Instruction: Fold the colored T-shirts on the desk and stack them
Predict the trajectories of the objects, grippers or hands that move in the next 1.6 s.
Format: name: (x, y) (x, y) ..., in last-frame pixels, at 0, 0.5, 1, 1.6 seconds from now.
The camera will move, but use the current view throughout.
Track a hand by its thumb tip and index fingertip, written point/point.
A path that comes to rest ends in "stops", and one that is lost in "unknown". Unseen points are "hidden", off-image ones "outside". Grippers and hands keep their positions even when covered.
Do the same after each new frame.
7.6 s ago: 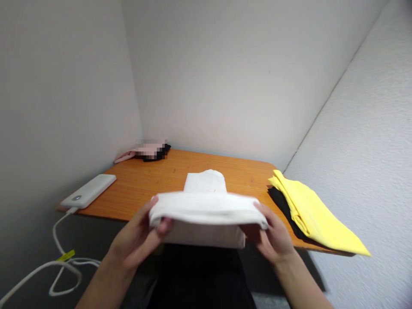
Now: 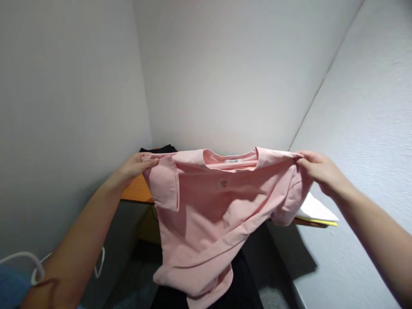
pink T-shirt: (216, 215) (201, 192) (195, 183) (205, 195)

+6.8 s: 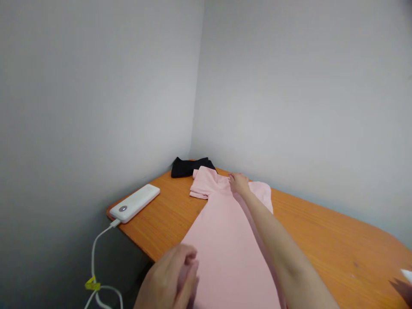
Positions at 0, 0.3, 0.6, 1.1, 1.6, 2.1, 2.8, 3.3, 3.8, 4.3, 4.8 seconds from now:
pink T-shirt: (225, 236) (217, 233) (219, 231) (223, 250) (231, 264) (234, 264) (248, 277) outside outside (267, 263) outside
left hand: (194, 264)/(195, 261) (189, 190)/(194, 188) (194, 191)/(193, 191) (202, 184)/(197, 184) (237, 201)/(237, 192) (232, 230)/(228, 212) outside/(173, 297) unknown
right hand: (232, 177)/(229, 176) (226, 178)/(225, 180) (231, 173)/(229, 172) (211, 203)/(225, 192) (281, 218)/(283, 216) (279, 221)/(281, 222) outside unknown

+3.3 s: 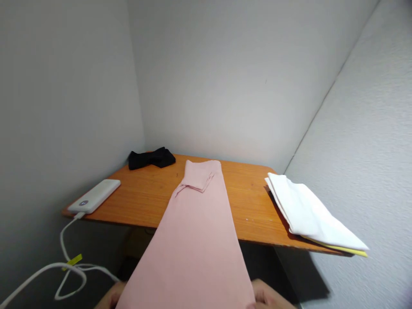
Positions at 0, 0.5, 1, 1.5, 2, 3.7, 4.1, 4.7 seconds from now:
pink T-shirt: (196, 236) (206, 198) (207, 197) (212, 224) (238, 235) hidden (309, 212) (309, 212)
black T-shirt with white logo: (152, 158) (152, 158) (152, 158) (152, 158) (152, 158) (152, 158) (180, 179) (181, 194)
right hand: (247, 308)/outside (249, 183)/(236, 186) (230, 206)/(237, 209) (248, 232)/(250, 234) (291, 240)/(280, 220) unknown

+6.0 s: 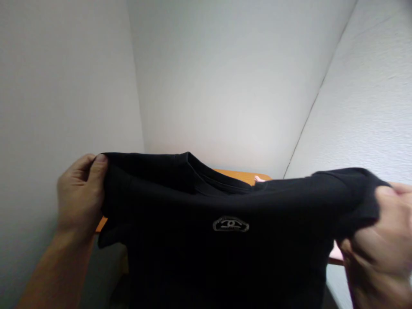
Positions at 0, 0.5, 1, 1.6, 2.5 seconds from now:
black T-shirt with white logo: (225, 249) (201, 217) (194, 222) (198, 214) (193, 212)
left hand: (108, 160)/(112, 171) (155, 136)/(152, 138) (185, 191)/(179, 184) (185, 182)/(181, 176) (238, 243)/(235, 243)

